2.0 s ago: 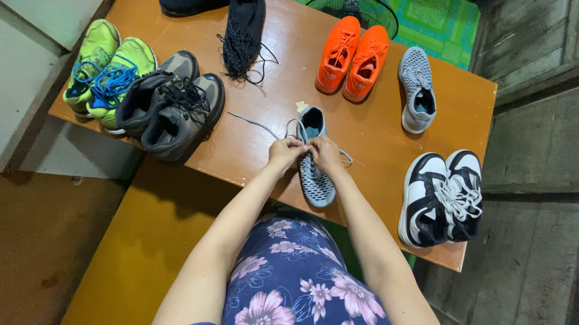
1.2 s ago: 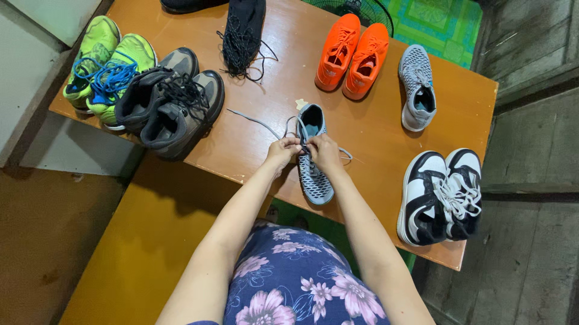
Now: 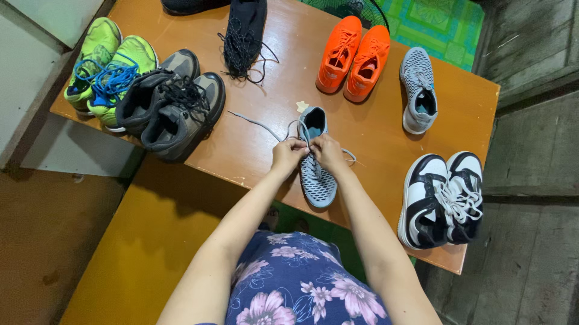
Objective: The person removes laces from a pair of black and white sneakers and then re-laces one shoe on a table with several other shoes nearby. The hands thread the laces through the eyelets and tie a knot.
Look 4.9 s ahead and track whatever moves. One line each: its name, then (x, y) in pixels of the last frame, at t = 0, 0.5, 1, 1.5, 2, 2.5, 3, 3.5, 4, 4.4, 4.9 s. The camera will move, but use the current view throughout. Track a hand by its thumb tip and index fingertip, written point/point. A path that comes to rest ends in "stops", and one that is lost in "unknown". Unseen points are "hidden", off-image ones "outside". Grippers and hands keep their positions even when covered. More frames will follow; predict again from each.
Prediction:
grey knit sneaker with teal logo: (316, 162) (316, 161) (317, 158) (317, 142) (313, 142) (314, 146) (311, 143) (315, 146) (308, 148) (328, 149) (326, 150)
grey shoelace: (305, 142) (305, 141) (295, 138) (281, 118) (300, 124) (318, 128) (327, 133) (343, 139) (342, 138) (336, 156) (320, 151)
left hand: (307, 150)/(306, 146) (309, 149)/(306, 147) (250, 116)/(251, 115) (200, 109)/(196, 111) (291, 129)/(297, 120) (305, 126)/(304, 123) (281, 122)/(284, 121) (316, 127)/(323, 123) (311, 126)/(305, 126) (312, 141)/(317, 143) (313, 141)/(313, 139)
right hand: (312, 147)/(312, 144) (314, 146)/(313, 141) (312, 134)/(312, 136) (337, 130)/(333, 134) (330, 124)/(336, 116) (371, 119)/(372, 112) (415, 141)/(418, 135) (443, 154)/(447, 148) (449, 163)/(455, 154) (438, 146)/(441, 137) (330, 145)/(330, 139)

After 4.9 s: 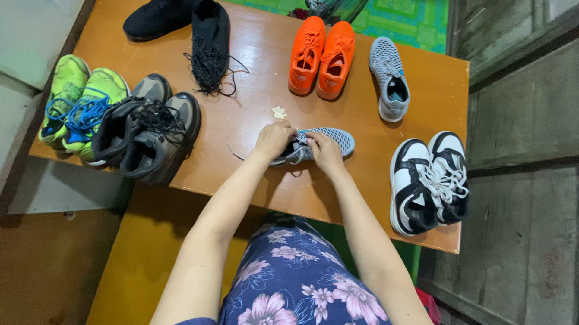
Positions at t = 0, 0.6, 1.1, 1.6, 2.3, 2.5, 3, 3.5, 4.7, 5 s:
left hand: (291, 138)/(292, 137) (297, 142)/(299, 142) (303, 147)/(307, 145) (303, 146)/(307, 145) (303, 147)/(307, 145) (304, 147)/(307, 145) (304, 148)/(308, 145) (297, 136)/(298, 134) (294, 138)/(293, 137) (282, 137)/(283, 138)
right hand: (308, 140)/(307, 134) (318, 146)/(317, 140) (318, 142)/(317, 137) (319, 144)/(320, 140) (311, 148)/(315, 148) (312, 146)/(316, 147) (311, 147)/(315, 149) (308, 158)/(315, 147) (323, 154)/(324, 153) (328, 151)/(328, 150)

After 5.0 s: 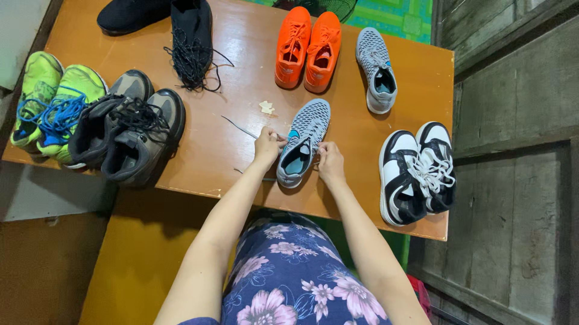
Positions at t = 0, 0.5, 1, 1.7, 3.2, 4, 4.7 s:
grey knit sneaker with teal logo: (303, 144) (304, 146) (306, 141) (307, 139) (299, 143) (291, 146) (291, 146)
grey shoelace: (303, 142) (312, 145) (317, 141) (312, 137) (304, 140) (296, 143) (292, 139)
left hand: (275, 135)/(276, 136) (289, 138)/(287, 143) (294, 142)/(286, 136) (297, 150)/(306, 132) (287, 161)/(289, 136) (290, 161)/(279, 137) (252, 118)/(250, 125)
right hand: (322, 148)/(322, 147) (338, 139)/(336, 137) (364, 132)/(374, 122) (323, 151)/(324, 137) (317, 152)/(315, 134) (315, 153)/(313, 149) (346, 124)/(345, 121)

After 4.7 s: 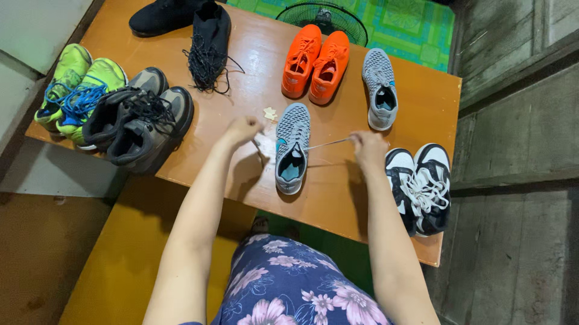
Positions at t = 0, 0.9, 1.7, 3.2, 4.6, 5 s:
grey shoelace: (299, 145) (309, 142) (305, 137) (311, 144) (301, 153) (300, 153)
left hand: (263, 122)/(261, 129) (305, 139)/(304, 141) (310, 139)/(312, 142) (309, 144)/(307, 143) (293, 159)/(291, 155) (275, 145)/(273, 144)
right hand: (352, 136)/(352, 133) (333, 148)/(328, 163) (312, 139)/(307, 135) (317, 141)/(313, 144) (314, 156)/(313, 147) (320, 156)/(322, 154)

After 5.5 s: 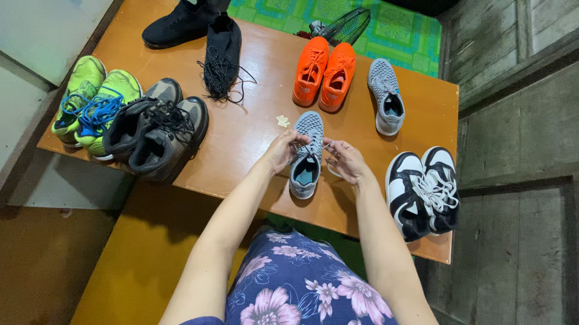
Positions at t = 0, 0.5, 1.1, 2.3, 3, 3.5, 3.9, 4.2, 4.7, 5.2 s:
left hand: (295, 131)/(298, 135) (304, 134)/(310, 131) (314, 147)/(313, 132) (296, 140)/(295, 139) (281, 153)/(279, 155) (279, 154)/(277, 155) (297, 167)/(286, 174) (306, 172)/(288, 146) (300, 166)/(298, 156) (288, 141)/(292, 138)
right hand: (336, 142)/(328, 143) (319, 137)/(317, 133) (317, 137)/(317, 133) (328, 148)/(324, 143) (341, 156)/(338, 153) (343, 156)/(340, 152) (328, 161)/(328, 165) (323, 148)/(321, 155) (309, 143)/(313, 145) (325, 140)/(320, 138)

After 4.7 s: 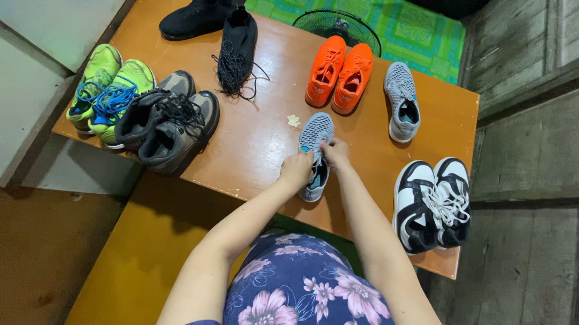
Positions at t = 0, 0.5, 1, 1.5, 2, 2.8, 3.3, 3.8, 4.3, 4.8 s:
left hand: (308, 167)/(308, 156) (298, 141)/(302, 138) (315, 151)/(305, 128) (310, 144)/(307, 135) (311, 145)/(310, 135) (320, 157)/(317, 138) (318, 155)/(317, 144) stops
right hand: (319, 144)/(323, 146) (335, 142)/(331, 139) (335, 146)/(331, 140) (335, 144)/(331, 143) (334, 148)/(330, 145) (326, 146)/(323, 143) (325, 150)/(325, 150) (321, 156)/(319, 154) (323, 154)/(324, 148) (324, 152)/(327, 145)

